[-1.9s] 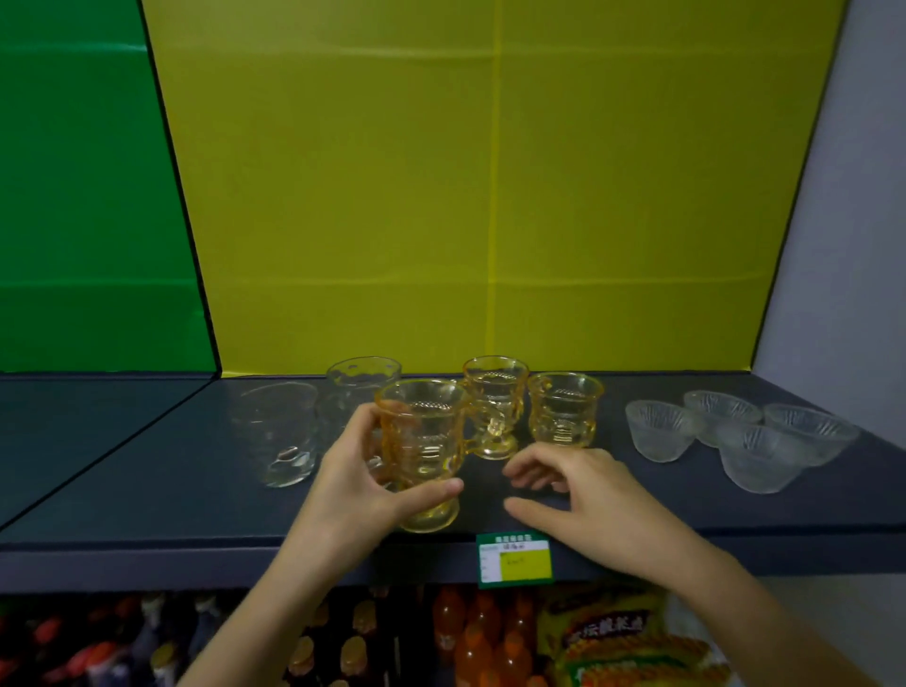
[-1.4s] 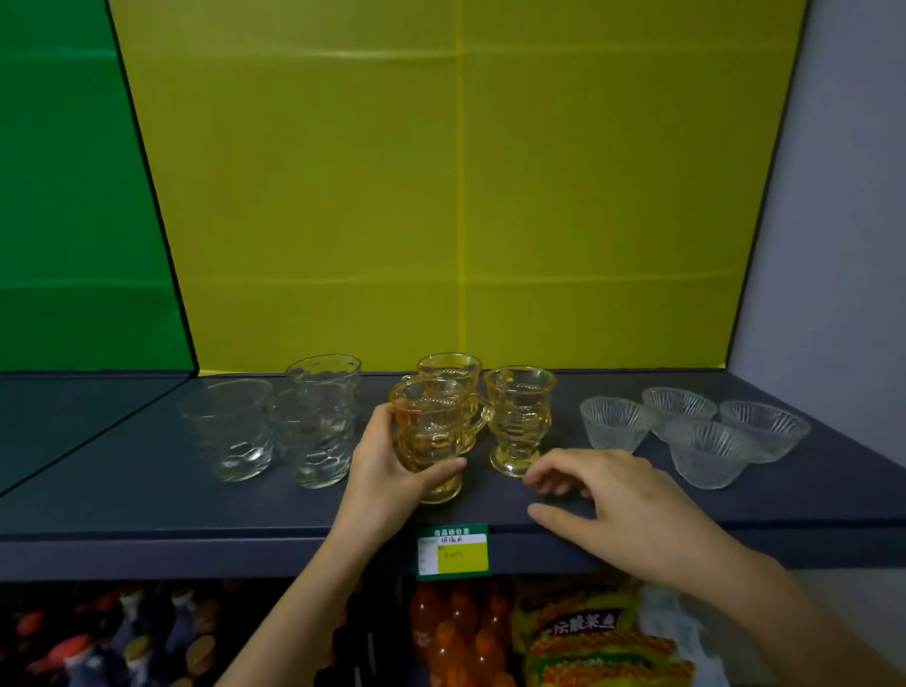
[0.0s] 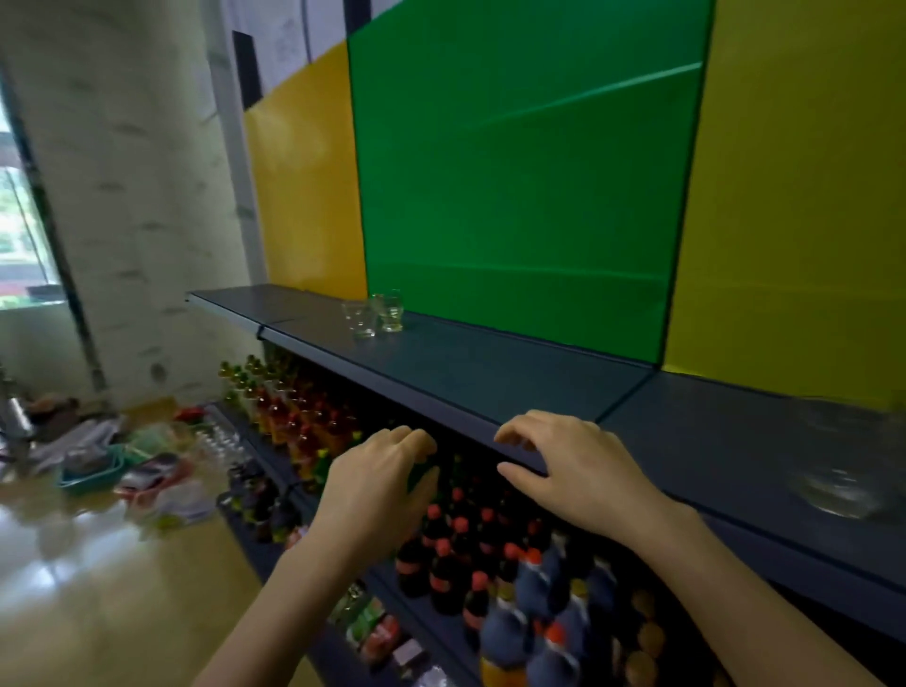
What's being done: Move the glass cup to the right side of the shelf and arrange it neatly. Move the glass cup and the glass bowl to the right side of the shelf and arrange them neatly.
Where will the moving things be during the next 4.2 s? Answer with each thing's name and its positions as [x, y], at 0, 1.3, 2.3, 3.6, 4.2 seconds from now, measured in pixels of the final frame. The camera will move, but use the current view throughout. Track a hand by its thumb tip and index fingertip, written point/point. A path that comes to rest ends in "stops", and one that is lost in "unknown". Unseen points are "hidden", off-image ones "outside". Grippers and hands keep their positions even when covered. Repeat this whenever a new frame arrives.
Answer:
amber footed glass mug: [389, 312] [389, 312] [416, 292] [818, 570] outside
clear dimpled glass tumbler: [361, 319] [345, 306] [359, 281] [635, 425] [868, 477]
left hand: [437, 472]/[432, 455] [361, 316]/[341, 298] [377, 295]/[378, 270] [693, 489]/[710, 397] outside/[875, 427]
right hand: [489, 453]/[484, 424] [384, 309]/[401, 298] [403, 286]/[428, 277] [717, 498]/outside outside

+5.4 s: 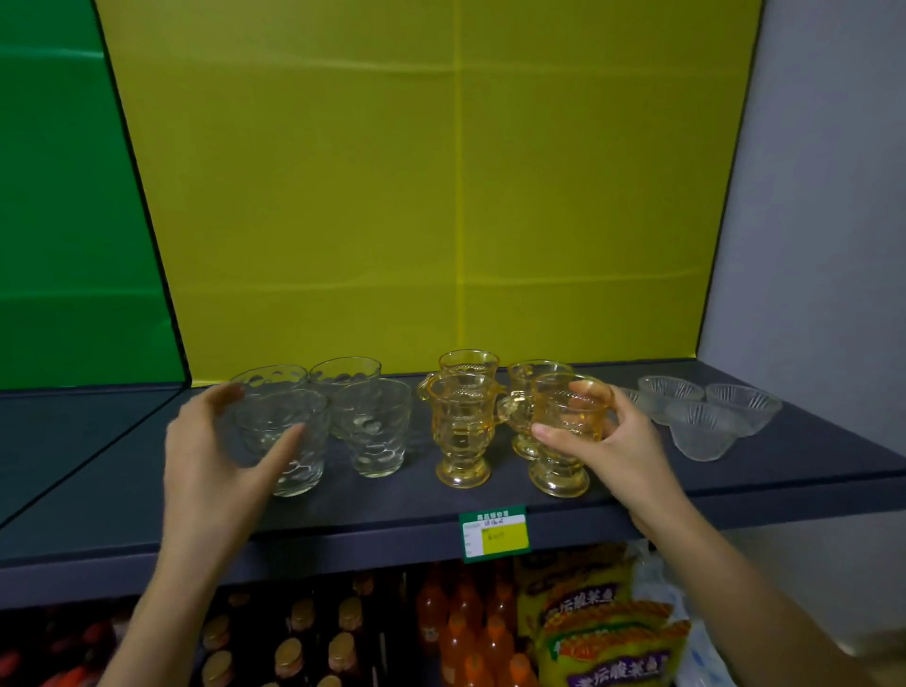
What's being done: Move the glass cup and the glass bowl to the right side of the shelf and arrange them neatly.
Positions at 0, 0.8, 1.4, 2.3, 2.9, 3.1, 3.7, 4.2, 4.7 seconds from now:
amber footed glass mug: [566, 432] [551, 422] stops
small ribbed glass bowl: [640, 409] [640, 409] [640, 409] [640, 409] [620, 423] [631, 423] [657, 376] [635, 362] [627, 382]
small ribbed glass bowl: [704, 431] [704, 431] [704, 431] [704, 431] [704, 431] [701, 426] [727, 380] [692, 360] [683, 384]
small ribbed glass bowl: [670, 395] [670, 395] [670, 395] [653, 385] [669, 382] stops
small ribbed glass bowl: [742, 407] [742, 407] [742, 407] [711, 387] [722, 376] [726, 382] stops
left hand: [301, 429]/[248, 388] [520, 403]/[509, 401] [744, 372]/[715, 347] [671, 385]/[621, 369] [666, 392]/[615, 378] [662, 396]/[620, 386] [686, 385]/[636, 340] [673, 373]/[615, 334] [667, 385]/[607, 356]
right hand: [530, 432]/[562, 388] [540, 434]/[551, 388] [732, 390]/[714, 367] [721, 394]/[693, 361] [739, 379]/[699, 362] [735, 422]/[679, 379] [750, 382]/[703, 346] [690, 368]/[677, 329] [683, 387]/[664, 352]

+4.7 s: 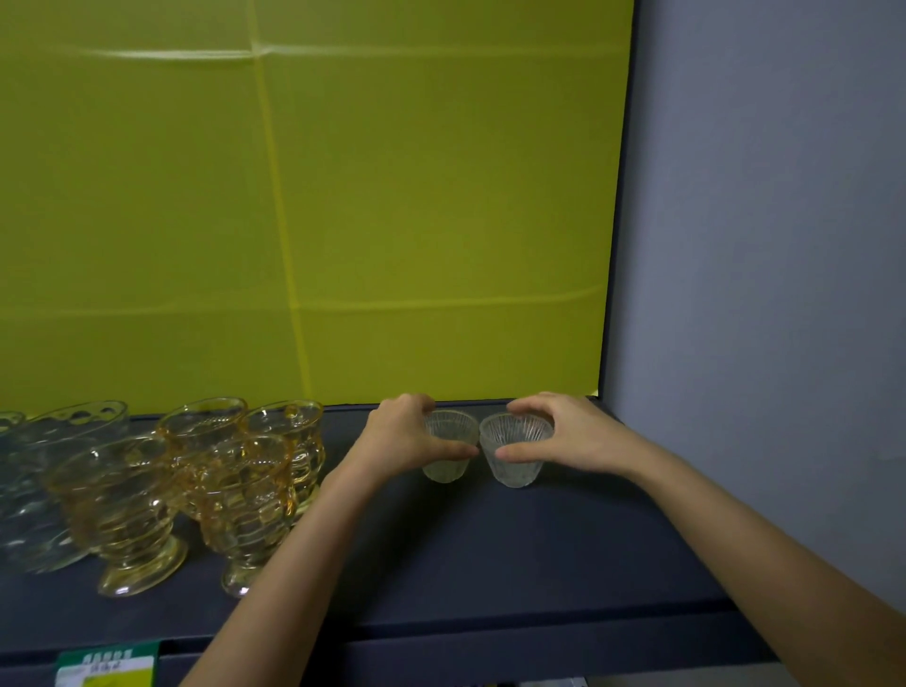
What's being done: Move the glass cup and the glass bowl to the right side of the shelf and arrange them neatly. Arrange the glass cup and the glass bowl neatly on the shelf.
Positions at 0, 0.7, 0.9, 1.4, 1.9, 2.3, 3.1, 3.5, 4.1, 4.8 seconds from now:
amber footed glass mug: [120, 513] [120, 513] [120, 513] [120, 513] [120, 513] [120, 513] [120, 513] [120, 513] [142, 510] [156, 503]
amber footed glass mug: [287, 441] [287, 441] [287, 441] [287, 441] [267, 440] [291, 435] [304, 426] [299, 418] stops
amber footed glass mug: [248, 510] [248, 510] [248, 510] [248, 510] [248, 510] [248, 510] [248, 510] [248, 510] [223, 509] [187, 501]
small ribbed glass bowl: [446, 439] [446, 466] stops
small ribbed glass bowl: [515, 443] [523, 461] [510, 469] stops
small ribbed glass bowl: [446, 462] [448, 489] stops
small ribbed glass bowl: [515, 466] [524, 484] [523, 496] stops
left hand: [479, 449]/[433, 403] [488, 474]/[432, 408] [452, 422]/[417, 379] [183, 387]/[184, 363] [209, 431]/[237, 389] [212, 418]/[239, 377] [204, 420]/[231, 379] [109, 415]/[181, 375] [107, 500]/[200, 411] [110, 499]/[183, 427]
right hand: [491, 453]/[500, 400] [499, 473]/[491, 394] [456, 426]/[448, 381] [268, 421]/[260, 385] [229, 427]/[257, 397] [222, 420]/[291, 400] [280, 419]/[293, 377] [166, 412]/[219, 385] [181, 501]/[231, 425] [216, 489]/[250, 414]

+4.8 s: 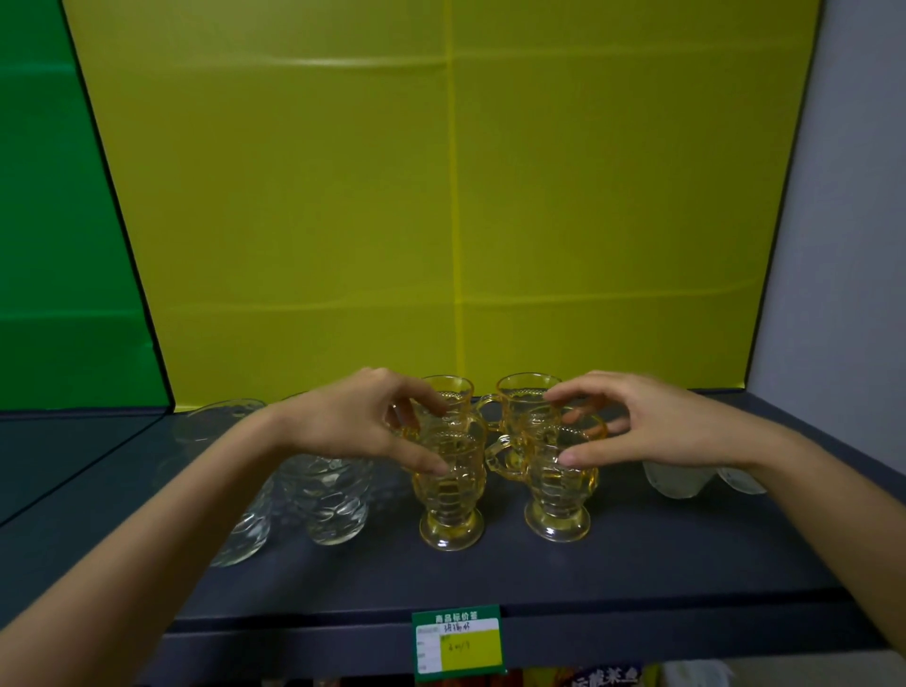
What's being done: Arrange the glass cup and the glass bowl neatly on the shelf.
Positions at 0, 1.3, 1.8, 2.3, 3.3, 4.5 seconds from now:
amber footed glass mug: [561, 475] [291, 457] stops
clear dimpled glass tumbler: [234, 513] [234, 513] [234, 513] [234, 513] [185, 371] [253, 421]
clear dimpled glass tumbler: [330, 489] [330, 489] [330, 489] [330, 489] [287, 382] [328, 419]
clear dimpled glass tumbler: [217, 429] [190, 449] [155, 436] [29, 449] stops
clear dimpled glass tumbler: hidden [250, 437] [269, 432] [162, 445] stops
left hand: [454, 474]/[457, 412] [213, 430]/[232, 388] [191, 428]/[257, 388] [170, 441]/[225, 403] [141, 381]/[187, 314] [237, 432]/[250, 372]
right hand: [564, 465]/[530, 399] [276, 407]/[312, 368] [282, 427]/[329, 378] [251, 438]/[301, 390] [215, 379]/[282, 323] [277, 417]/[327, 369]

